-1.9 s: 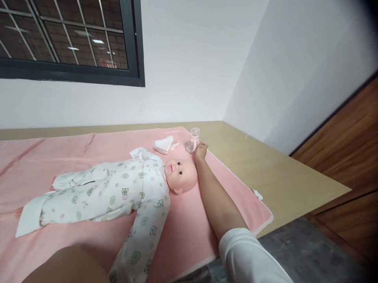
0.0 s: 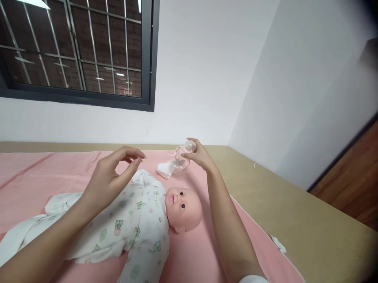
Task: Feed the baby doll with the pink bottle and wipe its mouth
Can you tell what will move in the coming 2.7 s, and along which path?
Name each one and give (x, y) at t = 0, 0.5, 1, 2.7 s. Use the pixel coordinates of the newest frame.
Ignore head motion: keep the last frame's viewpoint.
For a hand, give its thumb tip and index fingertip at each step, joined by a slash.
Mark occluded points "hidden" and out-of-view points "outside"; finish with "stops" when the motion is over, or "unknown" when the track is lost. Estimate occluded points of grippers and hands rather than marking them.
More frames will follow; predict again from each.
pink baby bottle: (182, 156) (144, 166) (133, 160) hidden
clear bottle cap: (190, 146) (161, 153) (187, 140) (200, 169)
left hand: (138, 160)/(143, 157) (152, 176)/(149, 151) (135, 165)/(137, 150) unknown
right hand: (183, 155)/(187, 140) (143, 171)/(152, 141) (173, 147)/(183, 133) (200, 162)/(202, 163)

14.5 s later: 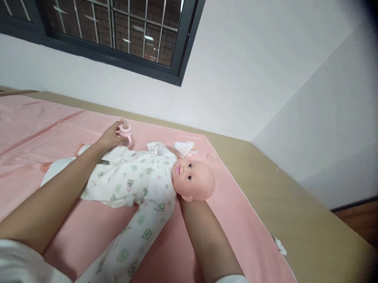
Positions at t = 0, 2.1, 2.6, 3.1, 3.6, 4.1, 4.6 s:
baby doll in white pajamas: (135, 178) (146, 186) (146, 187) (148, 189) (144, 184) stops
white tissue: (184, 148) (184, 148) (184, 148) (184, 148) (193, 149) (206, 166) (190, 166)
right hand: (168, 153)/(169, 152) (185, 159)/(181, 159) (195, 145)/(189, 149) (194, 151)/(190, 151) (206, 147)/(201, 148) (210, 156)/(210, 147) (207, 156)/(202, 144)

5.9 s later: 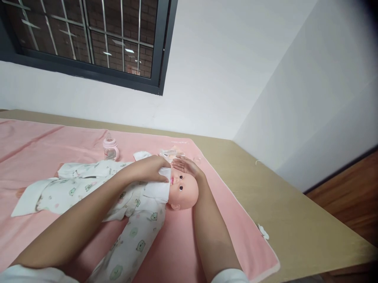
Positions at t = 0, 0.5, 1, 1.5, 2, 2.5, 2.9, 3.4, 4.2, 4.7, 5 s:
white tissue: (159, 187) (161, 181) (163, 177) (164, 180) (165, 183) (164, 178) (159, 183) (164, 191) (160, 184) (164, 181) (165, 179)
left hand: (167, 180)/(160, 176) (166, 173)/(163, 174) (166, 168)/(170, 171) (168, 172)/(171, 175) (168, 175)/(169, 178) (167, 169)/(167, 173) (162, 174)/(163, 176) (166, 183)/(162, 180) (163, 175)/(165, 177) (168, 171)/(171, 174) (169, 168)/(172, 171)

